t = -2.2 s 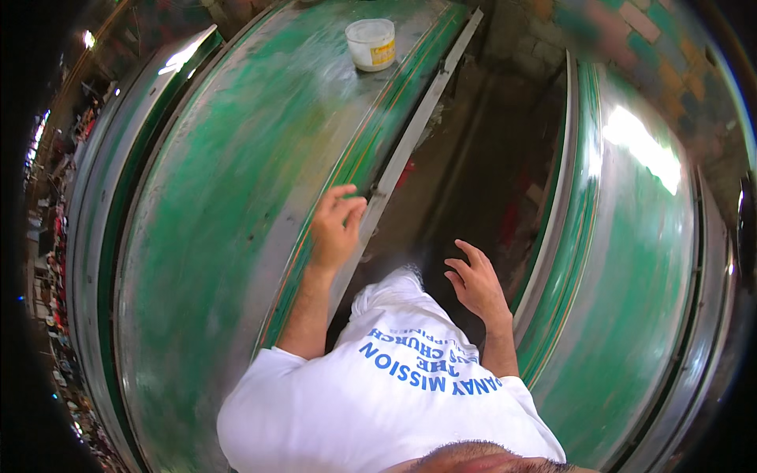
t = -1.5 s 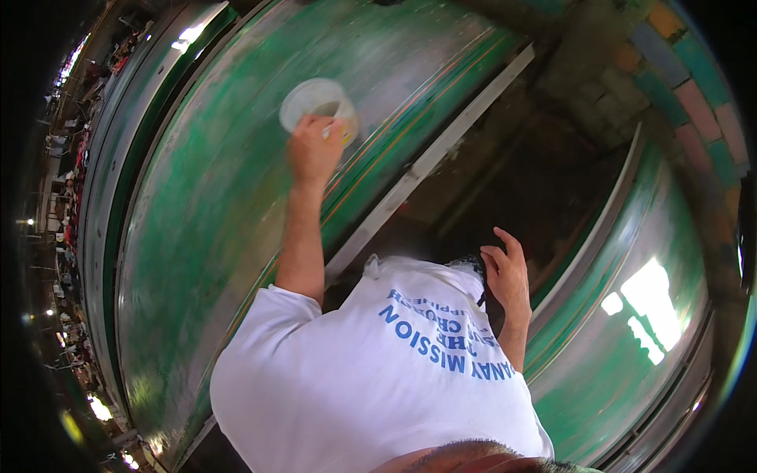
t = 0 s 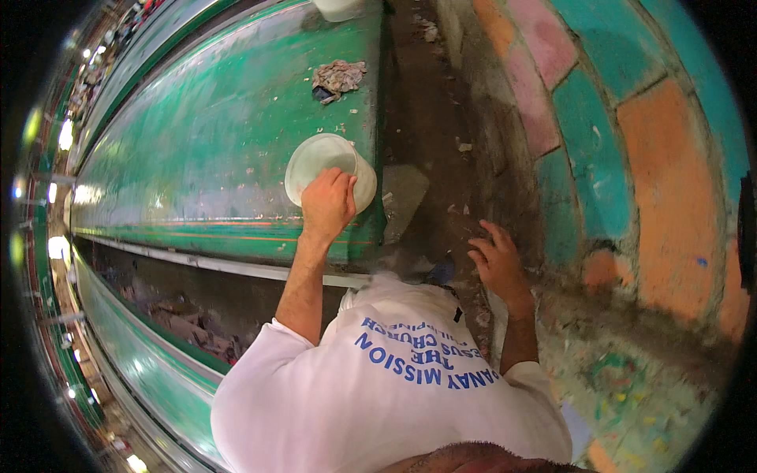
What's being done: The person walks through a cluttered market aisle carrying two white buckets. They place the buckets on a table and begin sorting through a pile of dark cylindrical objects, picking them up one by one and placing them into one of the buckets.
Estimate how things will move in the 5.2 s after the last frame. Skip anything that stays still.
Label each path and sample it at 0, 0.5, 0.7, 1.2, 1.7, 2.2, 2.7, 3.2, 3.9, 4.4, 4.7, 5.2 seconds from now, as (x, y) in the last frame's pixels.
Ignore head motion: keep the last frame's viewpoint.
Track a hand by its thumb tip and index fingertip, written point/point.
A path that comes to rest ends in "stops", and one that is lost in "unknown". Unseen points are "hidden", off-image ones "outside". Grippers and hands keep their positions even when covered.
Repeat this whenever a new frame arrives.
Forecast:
small translucent white tub with yellow label: (330, 173) (316, 171) (309, 169) (301, 153) (266, 89) (285, 41) outside outside outside outside outside outside
large white bucket with green utensil: (339, 8) (339, 8) (339, 8) (339, 8) (339, 8) (345, 0) outside outside outside outside outside outside
left hand: (353, 181)/(350, 182) (302, 197)/(306, 190) (310, 205)/(315, 196) (329, 194)/(322, 193) (284, 129)/(276, 130) (299, 75)/(290, 75) (314, 27)/(306, 25) outside outside outside outside outside
right hand: (472, 254)/(474, 244) (449, 176)/(444, 164) (426, 142)/(419, 132) (379, 96)/(369, 93) outside outside outside outside outside outside outside outside

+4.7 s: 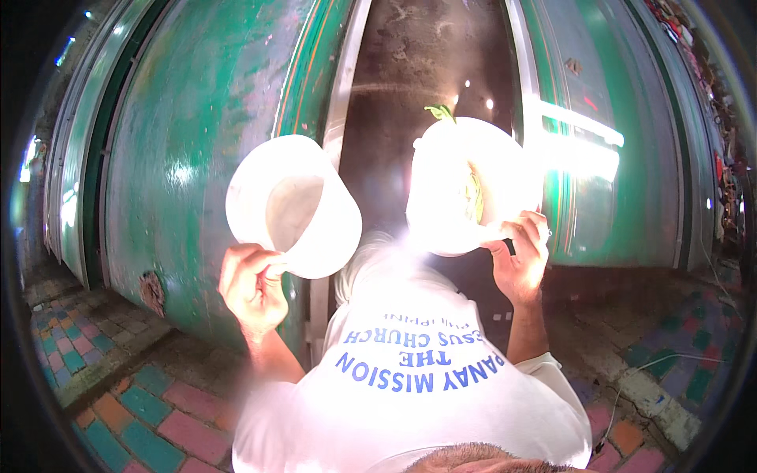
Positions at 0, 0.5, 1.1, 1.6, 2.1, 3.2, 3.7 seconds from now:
small translucent white tub with yellow label: (293, 206) (351, 6) outside outside outside outside outside
large white bucket with green utensil: (468, 187) (471, 21) outside outside outside outside outside
left hand: (286, 258)/(274, 250) (339, 29)/(342, 23) outside outside outside outside outside
right hand: (487, 239)/(490, 235) (492, 49)/(492, 32) outside outside outside outside outside

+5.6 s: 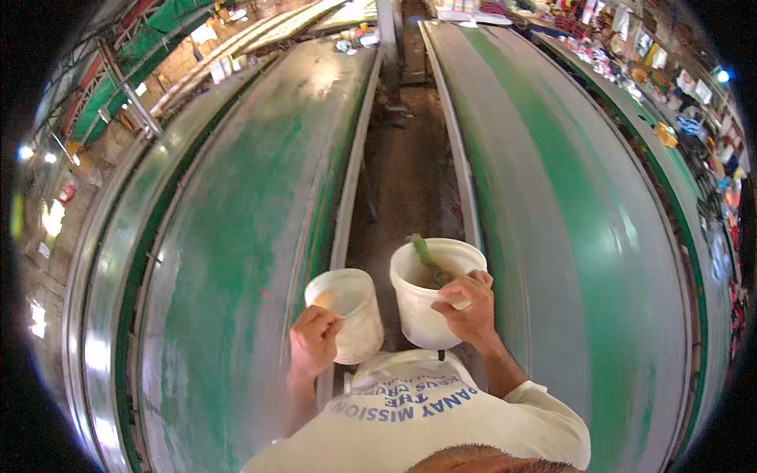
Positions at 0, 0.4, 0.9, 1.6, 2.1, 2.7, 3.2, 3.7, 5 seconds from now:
small translucent white tub with yellow label: (345, 313) (353, 216) (370, 106) (379, 57) (395, 28) (423, 13) (425, 7) (405, 5) (405, 6)
large white bucket with green utensil: (438, 291) (435, 194) (425, 105) (417, 52) (425, 30) (439, 16) (438, 14) (423, 4) (421, 1)
left hand: (336, 334)/(336, 330) (347, 225)/(346, 218) (365, 113)/(365, 110) (376, 60)/(376, 57) (394, 31)/(394, 29) (423, 13)/(423, 11) (423, 8)/(424, 6) (404, 6)/(405, 4) (404, 8)/(405, 6)
right hand: (436, 317)/(446, 309) (436, 205)/(447, 195) (426, 113)/(435, 106) (418, 55)/(427, 51) (430, 32)/(438, 29) (440, 18)/(447, 16) (440, 13)/(446, 11) (428, 3)/(435, 2) outside

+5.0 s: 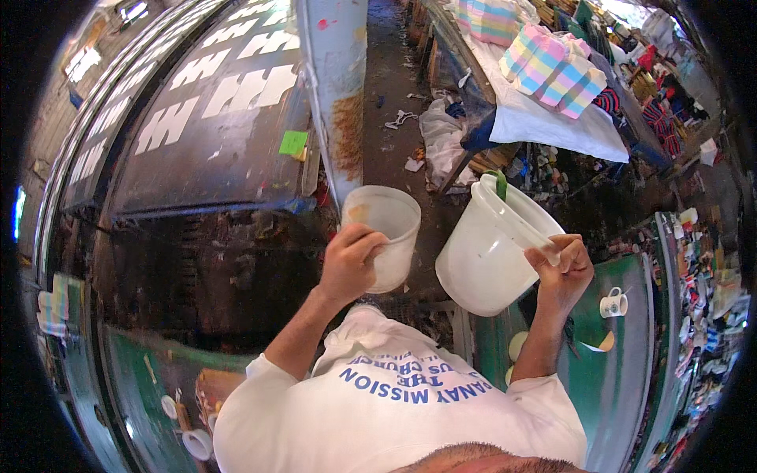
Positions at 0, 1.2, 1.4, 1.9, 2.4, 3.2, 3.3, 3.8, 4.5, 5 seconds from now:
small translucent white tub with yellow label: (381, 235) (382, 66) (375, 48) (374, 15) outside outside outside outside outside outside
large white bucket with green utensil: (498, 246) (439, 65) (428, 54) (417, 26) (411, 4) outside outside outside outside outside
left hand: (376, 250)/(382, 244) (383, 76)/(385, 68) (377, 56)/(379, 50) (373, 18)/(375, 15) outside outside outside outside outside outside
right hand: (521, 253)/(559, 270) (443, 53)/(463, 52) (430, 40)/(447, 39) (416, 16)/(428, 13) outside outside outside outside stops

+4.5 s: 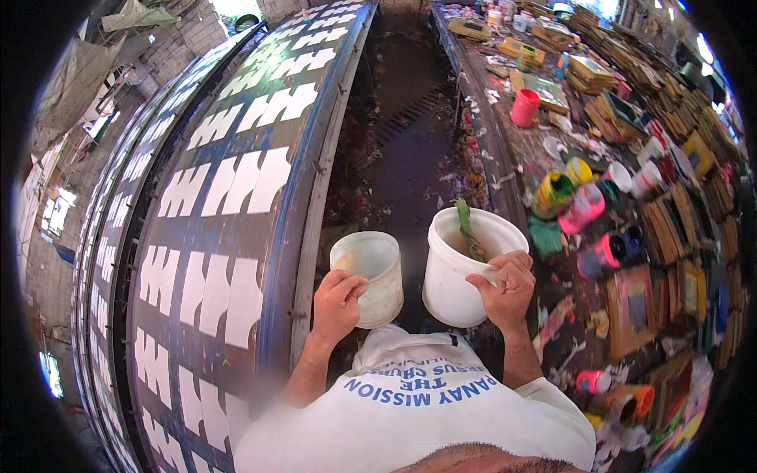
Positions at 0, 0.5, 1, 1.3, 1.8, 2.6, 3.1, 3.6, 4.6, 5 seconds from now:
small translucent white tub with yellow label: (367, 278) (381, 117) (385, 49) (390, 25) (393, 6) outside outside outside outside hidden
large white bucket with green utensil: (473, 266) (460, 129) (443, 64) (432, 36) (428, 12) (471, 7) (467, 10) (466, 10) (466, 10) hidden
left hand: (359, 288)/(360, 281) (376, 146)/(378, 141) (377, 74)/(379, 70) (381, 46)/(383, 43) (391, 22)/(392, 20) outside (446, 12)/(449, 8) (395, 57)/(395, 59) (409, 40)/(411, 33) (413, 63)/(416, 56)
right hand: (467, 277)/(502, 287) (457, 128)/(479, 127) (441, 64)/(454, 62) (429, 38)/(442, 35) (428, 7)/(438, 5) (465, 2)/(466, 0) (449, 15)/(452, 11) (433, 26)/(438, 24) (390, 53)/(394, 49) (393, 76)/(395, 76)

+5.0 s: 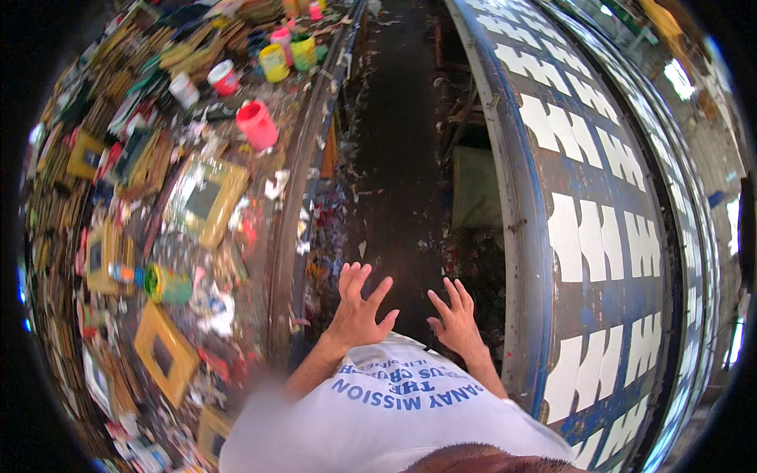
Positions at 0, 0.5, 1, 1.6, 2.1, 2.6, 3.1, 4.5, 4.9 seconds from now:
left hand: (394, 313)/(391, 281) (374, 188)/(377, 157) (415, 78)/(409, 73) (406, 29)/(404, 27) (401, 11)/(399, 10) outside outside outside outside
right hand: (432, 321)/(430, 292) (394, 186)/(391, 155) (438, 81)/(443, 77) (420, 44)/(424, 42) (415, 26)/(413, 23) outside outside outside outside

